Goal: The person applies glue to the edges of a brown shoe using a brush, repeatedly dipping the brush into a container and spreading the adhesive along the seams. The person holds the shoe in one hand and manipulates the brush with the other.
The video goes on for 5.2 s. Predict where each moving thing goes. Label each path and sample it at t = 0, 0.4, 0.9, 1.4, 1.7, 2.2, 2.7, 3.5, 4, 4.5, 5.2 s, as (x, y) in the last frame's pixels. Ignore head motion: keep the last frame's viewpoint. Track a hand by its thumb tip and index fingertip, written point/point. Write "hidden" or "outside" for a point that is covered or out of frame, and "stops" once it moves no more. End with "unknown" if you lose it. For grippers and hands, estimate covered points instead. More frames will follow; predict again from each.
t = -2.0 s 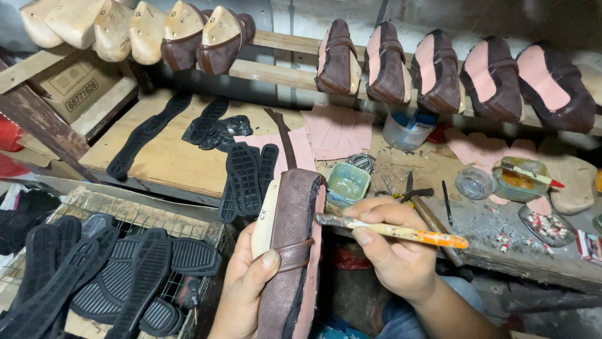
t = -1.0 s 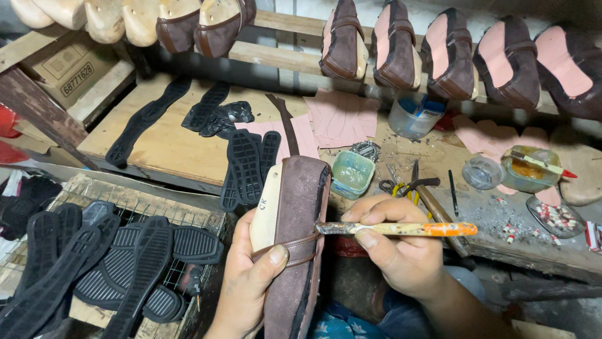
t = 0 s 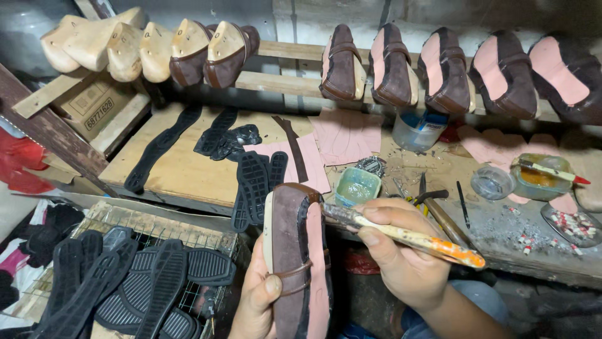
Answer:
brown strapped shoe on wooden last: (295, 262) (295, 262) (291, 263) (291, 262) (288, 264) (261, 279) (255, 282) (268, 256) (267, 256) (277, 262) (296, 215)
glue brush with orange-tipped handle: (403, 235) (393, 241) (386, 251) (372, 259) (368, 270) (444, 243) (404, 190) (387, 206) (383, 207) (378, 213) (378, 213)
left hand: (275, 273)/(288, 220) (296, 284)/(279, 222) (290, 282)/(275, 224) (284, 279)/(278, 227) (277, 274)/(278, 226) (255, 270)/(304, 262) (241, 258)/(286, 264) (231, 246)/(257, 230) (228, 245)/(246, 233) (239, 246)/(258, 235) (279, 242)/(300, 233)
right hand: (366, 234)/(371, 215) (359, 241)/(364, 221) (351, 247)/(357, 227) (341, 255)/(348, 234) (337, 267)/(340, 247) (451, 250)/(427, 247) (386, 200)/(387, 197) (378, 209)/(389, 194) (380, 214)/(399, 185) (392, 204)/(398, 187) (340, 267)/(343, 224)

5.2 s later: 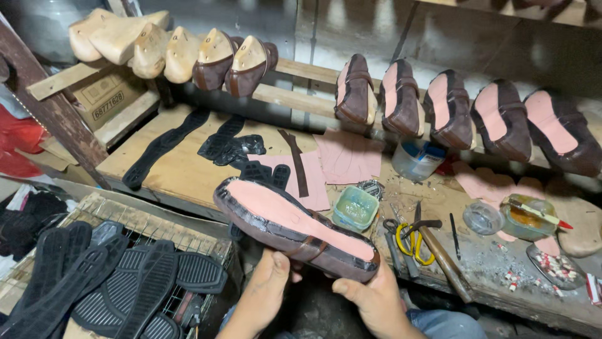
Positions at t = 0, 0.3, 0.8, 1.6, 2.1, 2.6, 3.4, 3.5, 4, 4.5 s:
brown strapped shoe on wooden last: (296, 229) (304, 202) (299, 70) (310, 76) (310, 89) (310, 89) (310, 89) (310, 89) (310, 89) hidden
brown strapped shoe on wooden last: (249, 67) (249, 67) (249, 67) (249, 67) (256, 57) (261, 59) (250, 235) (271, 276) (297, 325) outside
left hand: (279, 254)/(298, 247) (283, 225)/(289, 196) unknown
right hand: (339, 285)/(343, 243) (354, 242)/(352, 206) (285, 111)/(307, 64) (290, 113)/(316, 75) (346, 260)/(350, 253) (369, 295)/(370, 286) (353, 288)/(351, 277) (348, 279)/(344, 255) (314, 276)/(310, 252) outside/(283, 311)

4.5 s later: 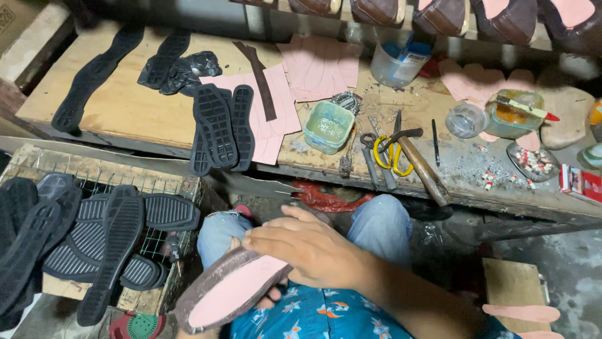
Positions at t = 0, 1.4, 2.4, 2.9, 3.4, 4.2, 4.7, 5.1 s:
brown strapped shoe on wooden last: (235, 284) (265, 254) (278, 249) (287, 245) (288, 244) (282, 246) stops
glue brush with orange-tipped handle: (348, 152) (335, 113) (381, 162) (365, 225) (372, 212) (364, 231) (369, 219) (364, 224)
left hand: (235, 252)/(262, 248) (226, 245)/(279, 238) (248, 250)/(266, 215) (259, 252)/(272, 207) (266, 253)/(268, 205) (268, 255)/(261, 207) stops
right hand: (279, 272)/(247, 239) (329, 122)/(337, 114) (385, 158)/(374, 158) (343, 224)/(344, 208) (345, 217)/(348, 199) (340, 234)/(341, 217) (342, 221)/(345, 204) (337, 229)/(340, 212)

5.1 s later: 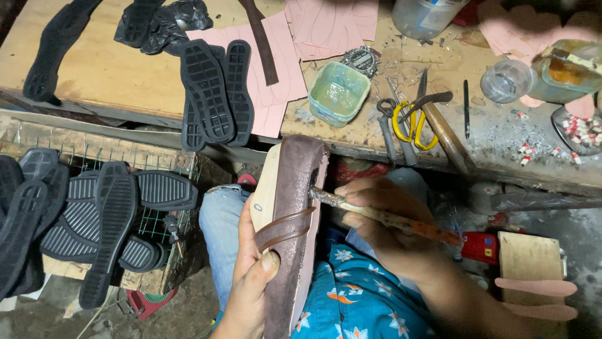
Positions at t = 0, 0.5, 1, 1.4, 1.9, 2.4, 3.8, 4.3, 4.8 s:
brown strapped shoe on wooden last: (288, 235) (284, 212) (295, 175) (289, 178) (287, 182) (289, 184) (283, 181) (280, 183) (279, 184)
glue brush with orange-tipped handle: (386, 217) (380, 199) (391, 135) (381, 145) (388, 149) (383, 150) (387, 171) (386, 174) (392, 162)
left hand: (275, 254)/(263, 188) (270, 228)/(257, 167) (278, 190)/(269, 130) (277, 192)/(261, 135) (279, 198)/(260, 138) (279, 200)/(260, 138) (282, 210)/(246, 139) (280, 212)/(240, 142) (280, 213)/(238, 144)
right hand: (352, 219)/(356, 201) (345, 201)/(348, 182) (356, 135)/(357, 115) (345, 144)/(345, 127) (349, 151)/(349, 136) (346, 150)/(346, 135) (346, 165)/(351, 147) (341, 174)/(343, 160) (347, 166)/(348, 154)

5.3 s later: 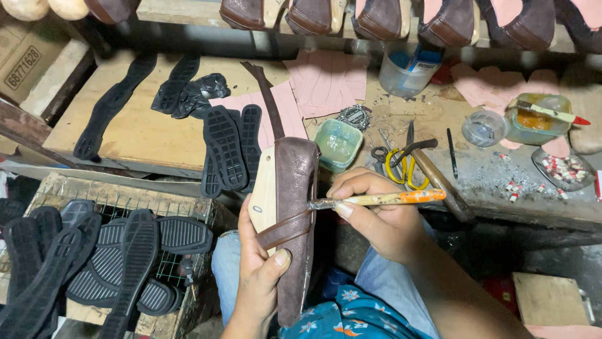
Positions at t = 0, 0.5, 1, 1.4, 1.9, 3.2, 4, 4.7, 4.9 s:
glue brush with orange-tipped handle: (377, 200) (378, 236) (371, 233) (366, 246) (392, 199) (376, 231) (375, 224) (362, 126) (343, 128)
left hand: (285, 248)/(258, 192) (275, 245)/(269, 190) (280, 243)/(269, 191) (276, 240)/(268, 191) (291, 256)/(255, 196) (281, 244)/(271, 194) (280, 245)/(271, 197) (258, 234)/(268, 205) (256, 230)/(267, 206)
right hand: (342, 209)/(340, 200) (338, 231)/(340, 217) (335, 232)/(337, 216) (330, 241)/(332, 225) (355, 207)/(354, 196) (342, 231)/(345, 218) (342, 236)/(342, 224) (344, 136)/(351, 126) (332, 141)/(341, 117)

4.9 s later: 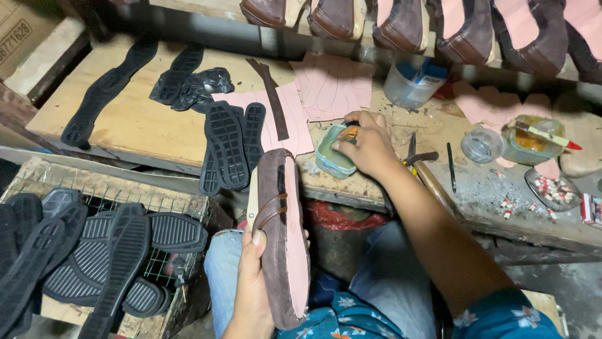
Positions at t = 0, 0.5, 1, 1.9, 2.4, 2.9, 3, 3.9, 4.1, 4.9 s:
brown strapped shoe on wooden last: (279, 235) (279, 239) (292, 247) (291, 235) (287, 232) (283, 232) (283, 234) (285, 238) (283, 235) (291, 239)
glue brush with orange-tipped handle: (348, 135) (369, 139) (385, 184) (381, 233) (376, 252) (375, 291) (378, 272) (374, 269) (372, 287) (373, 252)
left hand: (259, 234)/(269, 209) (245, 234)/(289, 224) (260, 243)/(291, 223) (278, 253)/(275, 198) (282, 253)/(264, 198) (274, 245)/(264, 199) (274, 247)/(266, 199) (277, 253)/(263, 201) (275, 246)/(261, 202) (279, 256)/(273, 198)
right hand: (336, 148)/(346, 124) (357, 146)/(362, 138) (377, 185)/(367, 185) (363, 234)/(363, 222) (355, 255)/(359, 235) (352, 287)/(352, 264) (359, 277)/(360, 255) (352, 273)/(355, 253) (348, 289)/(352, 265) (339, 250)/(342, 228)

